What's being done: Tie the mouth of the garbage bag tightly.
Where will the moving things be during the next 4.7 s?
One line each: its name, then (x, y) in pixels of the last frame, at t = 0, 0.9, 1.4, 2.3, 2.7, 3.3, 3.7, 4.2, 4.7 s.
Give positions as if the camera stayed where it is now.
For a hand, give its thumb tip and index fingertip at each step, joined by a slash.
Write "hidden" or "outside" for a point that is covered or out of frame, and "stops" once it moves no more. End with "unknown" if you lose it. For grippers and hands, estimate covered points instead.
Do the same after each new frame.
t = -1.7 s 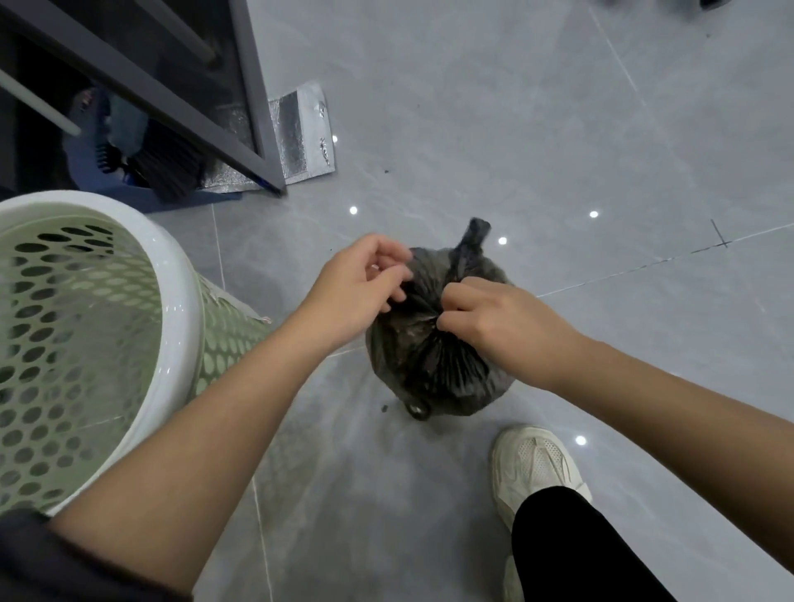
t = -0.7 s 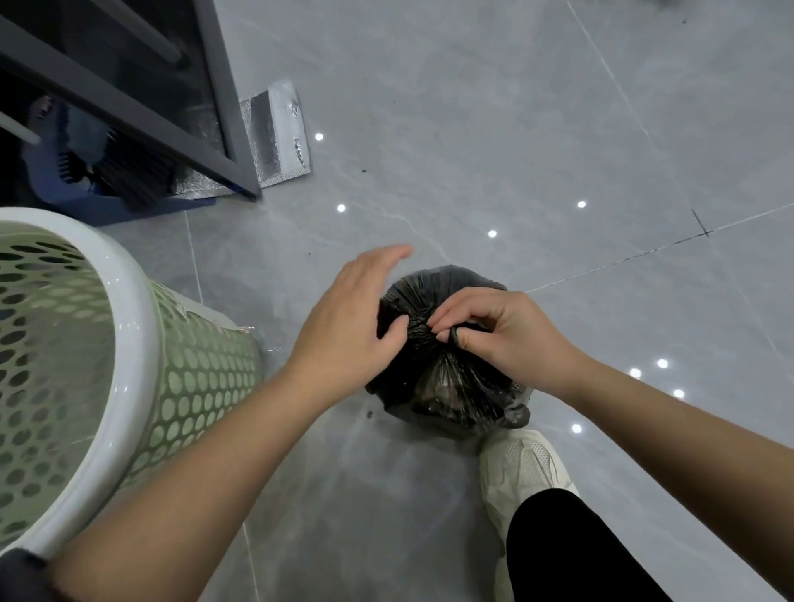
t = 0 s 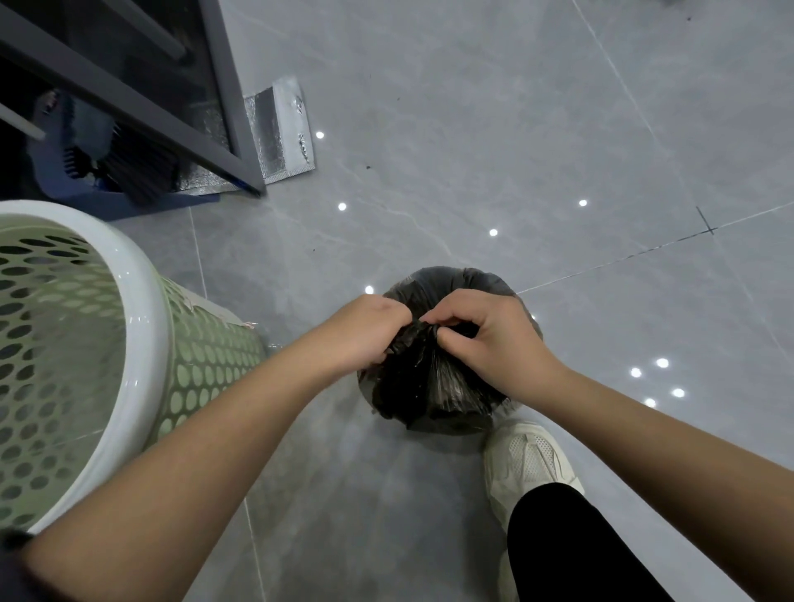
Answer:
black garbage bag: (440, 353) (444, 355) (440, 356) (435, 361) (429, 362) (433, 376) (435, 348) (445, 345) (434, 353)
left hand: (406, 311)/(396, 327) (419, 333)/(417, 300) (396, 294)/(407, 307) (420, 325)/(410, 320) (396, 322)/(393, 329) (413, 311)/(402, 337) (376, 279)/(371, 281) (446, 311)/(448, 320) (445, 305)/(448, 311)
right hand: (440, 328)/(422, 322) (439, 323)/(426, 319) (435, 320)/(421, 312) (434, 326)/(421, 319) (430, 325)/(414, 315) (441, 333)/(422, 318) (451, 312)/(438, 303) (456, 305)/(446, 291) (452, 321)/(445, 326)

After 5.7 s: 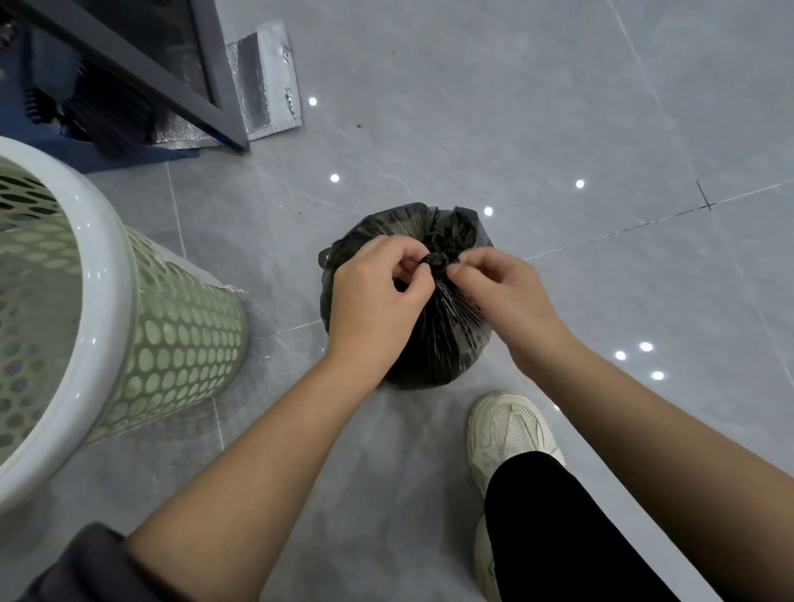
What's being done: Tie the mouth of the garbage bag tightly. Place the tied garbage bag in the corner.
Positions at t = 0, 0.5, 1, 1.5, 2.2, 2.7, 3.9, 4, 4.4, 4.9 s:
black garbage bag: (419, 300) (405, 328) (432, 322) outside hidden hidden hidden hidden hidden hidden
left hand: (422, 266)/(429, 260) (397, 257)/(401, 255) (393, 287)/(393, 283) (718, 46)/(719, 48) unknown
right hand: (447, 268)/(450, 266) (436, 281)/(432, 262) (466, 281)/(462, 276) outside unknown

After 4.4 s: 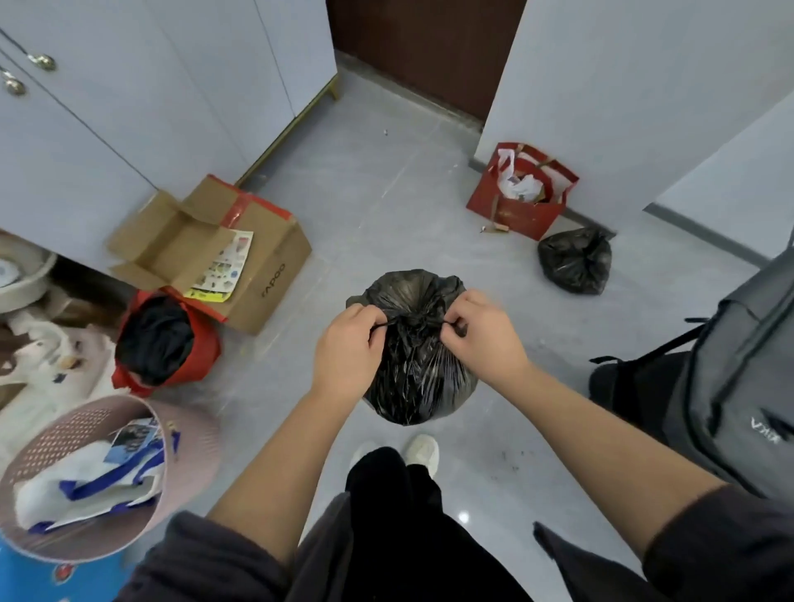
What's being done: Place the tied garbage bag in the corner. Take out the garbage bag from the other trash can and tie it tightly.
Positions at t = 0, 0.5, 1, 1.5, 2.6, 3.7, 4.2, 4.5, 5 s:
black garbage bag: (416, 348) (507, 204) (541, 204) (528, 238) (509, 252) stops
left hand: (378, 328)/(383, 324) (484, 187)/(486, 189) (524, 195)/(525, 197) (525, 223)/(525, 225) (499, 260)/(509, 234) (507, 299)/(474, 247) (486, 501)/(445, 445) outside/(492, 549) outside
right hand: (449, 326)/(450, 326) (536, 199)/(538, 200) (560, 202)/(562, 204) (539, 244)/(540, 247) (515, 264)/(524, 231) (525, 275)/(537, 226) (513, 494)/(522, 430) (567, 597)/(568, 526) outside

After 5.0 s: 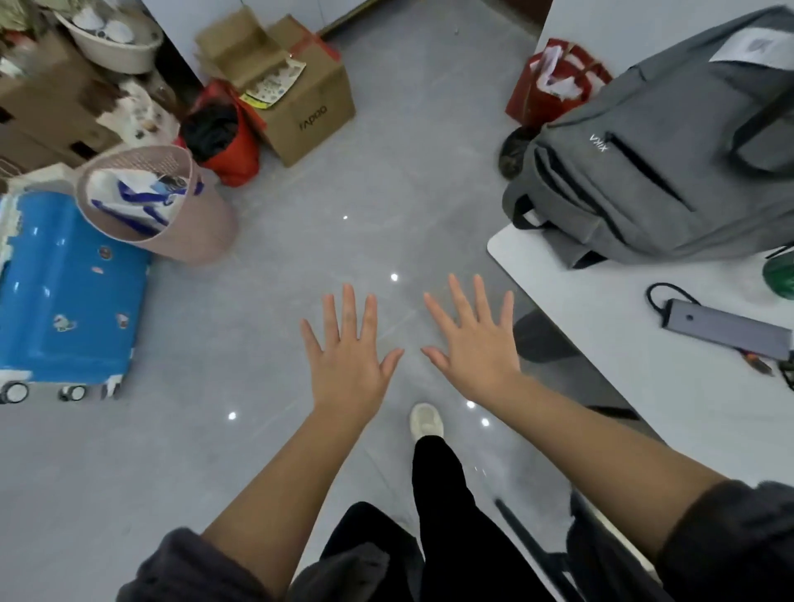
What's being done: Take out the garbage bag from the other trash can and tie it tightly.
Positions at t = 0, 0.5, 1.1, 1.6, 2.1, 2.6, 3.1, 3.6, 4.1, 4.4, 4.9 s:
left hand: (398, 348)/(365, 299) (445, 583)/(404, 522) outside outside outside outside outside outside outside outside outside
right hand: (423, 344)/(432, 291) (474, 581)/(485, 514) outside outside outside outside outside outside outside outside outside

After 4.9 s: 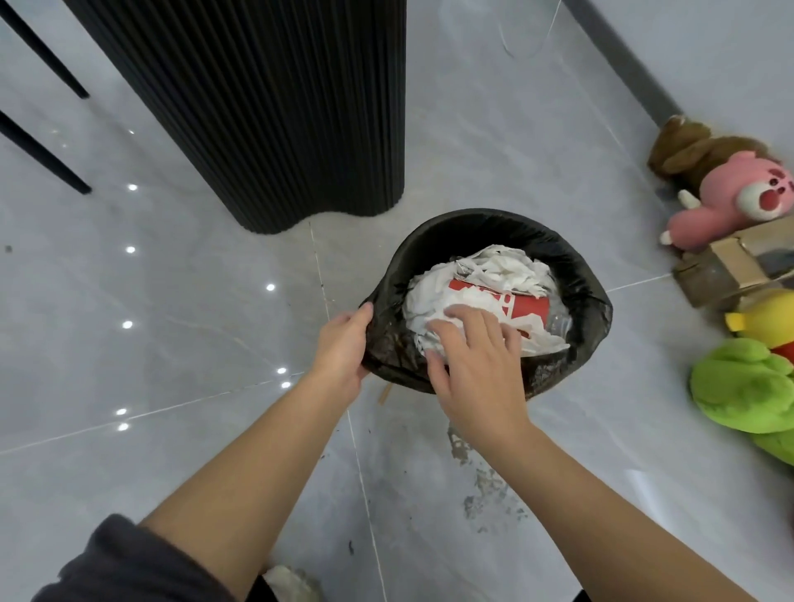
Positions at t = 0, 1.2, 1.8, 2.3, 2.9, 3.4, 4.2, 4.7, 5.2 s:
black garbage bag with paper waste: (489, 302) (494, 288) (489, 284) (474, 257) (458, 301) (471, 312) (524, 289) (537, 242) (294, 203)
left hand: (373, 306)/(382, 314) (387, 304)/(381, 316) (355, 253)/(371, 246) (339, 192)/(352, 208) (399, 215)/(419, 229) (370, 227)/(378, 221) (409, 291)/(406, 292) (414, 274)/(414, 274) (172, 175)/(203, 194)
right hand: (432, 350)/(434, 327) (570, 304)/(553, 292) (629, 238)/(606, 235) (591, 167)/(576, 170) (424, 250)/(405, 245) (392, 276)/(429, 287) (502, 155)/(527, 193) (532, 15)/(534, 63) outside

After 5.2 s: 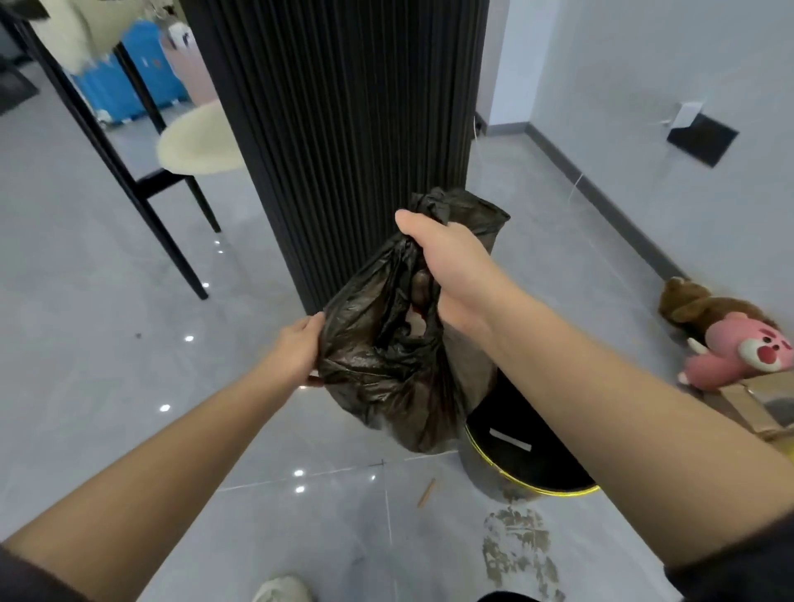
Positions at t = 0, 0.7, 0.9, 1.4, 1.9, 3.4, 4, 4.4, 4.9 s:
black garbage bag with paper waste: (403, 341) (384, 477) (392, 474) (384, 476) (380, 474) (398, 486) (402, 493) (396, 478) (386, 476)
left hand: (326, 315)/(335, 325) (351, 416)/(355, 410) (379, 455)/(373, 450) (345, 422)/(350, 416) (353, 414)/(365, 406) (380, 457)/(387, 430) (399, 454)/(397, 469) (382, 438)/(391, 447) (378, 443)/(386, 446)
right hand: (393, 217)/(385, 229) (401, 393)/(427, 413) (405, 392)/(424, 410) (402, 407)/(400, 425) (390, 439)/(391, 452) (423, 413)/(426, 426) (421, 418)/(408, 419) (433, 456)/(445, 457) (414, 434)/(406, 442)

